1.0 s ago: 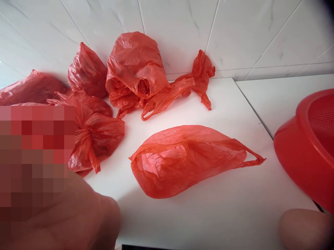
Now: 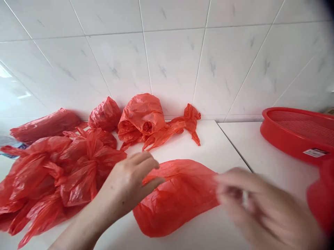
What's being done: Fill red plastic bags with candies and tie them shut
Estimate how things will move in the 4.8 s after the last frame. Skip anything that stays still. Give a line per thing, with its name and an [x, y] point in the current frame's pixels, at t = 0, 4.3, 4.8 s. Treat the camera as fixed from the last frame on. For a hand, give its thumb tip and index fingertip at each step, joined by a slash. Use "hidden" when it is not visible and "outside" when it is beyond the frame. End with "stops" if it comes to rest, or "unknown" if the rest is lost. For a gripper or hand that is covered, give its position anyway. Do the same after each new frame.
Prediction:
red plastic bag: [175, 196] [186, 181] [185, 183]
left hand: [161, 178]/[159, 176] [151, 162]/[150, 158] [150, 163]/[149, 159]

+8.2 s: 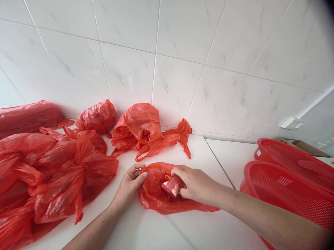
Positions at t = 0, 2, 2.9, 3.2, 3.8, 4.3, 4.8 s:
red plastic bag: [170, 191] [176, 189] [178, 184] [187, 173] [189, 174] [189, 182] [188, 178]
handful of red-wrapped candies: [172, 185] [165, 183] hidden hidden hidden hidden hidden
left hand: [147, 172]/[146, 167] [148, 173]/[146, 167] [151, 152]/[148, 137] [155, 133]/[147, 113] [163, 142]/[170, 141] [180, 164]/[187, 157] [174, 153]/[176, 161]
right hand: [183, 190]/[177, 184] [219, 213]/[228, 187] [214, 205]/[221, 212] [240, 154]/[233, 155] [220, 135]/[200, 135] [185, 145]/[190, 165] [201, 143]/[192, 167]

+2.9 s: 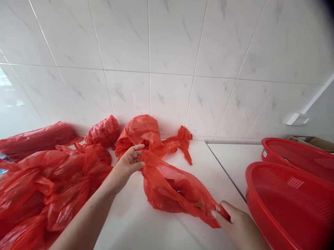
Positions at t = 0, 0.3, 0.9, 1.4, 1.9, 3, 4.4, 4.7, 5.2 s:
red plastic bag: [175, 189] [178, 175] [176, 175] [179, 184] [179, 180] [179, 180] [168, 190] stops
left hand: [147, 159]/[145, 145] [148, 140]/[141, 124] [152, 147]/[157, 146] [172, 168]/[177, 160] [166, 158]/[168, 165] [165, 161]/[166, 169] [165, 183]/[166, 186] [166, 187]/[166, 181] [177, 214]/[182, 206]
right hand: [215, 210]/[224, 217] [226, 154]/[223, 156] [204, 137]/[188, 139] [175, 149]/[181, 168] [187, 146]/[183, 170] [181, 152]/[175, 152] [171, 182]/[172, 184] [170, 190]/[169, 178] [175, 173]/[167, 178]

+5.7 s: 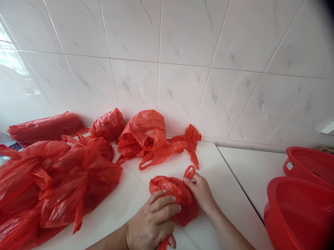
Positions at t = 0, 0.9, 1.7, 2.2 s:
red plastic bag: [175, 198] [175, 200] [75, 150] [86, 161]
left hand: [176, 246]/[171, 231] [173, 202]/[175, 194] [50, 153]/[52, 141] [76, 165]/[82, 147]
right hand: [183, 177]/[186, 182] [174, 197]/[172, 197] [184, 178]/[182, 179] [182, 180]/[180, 183]

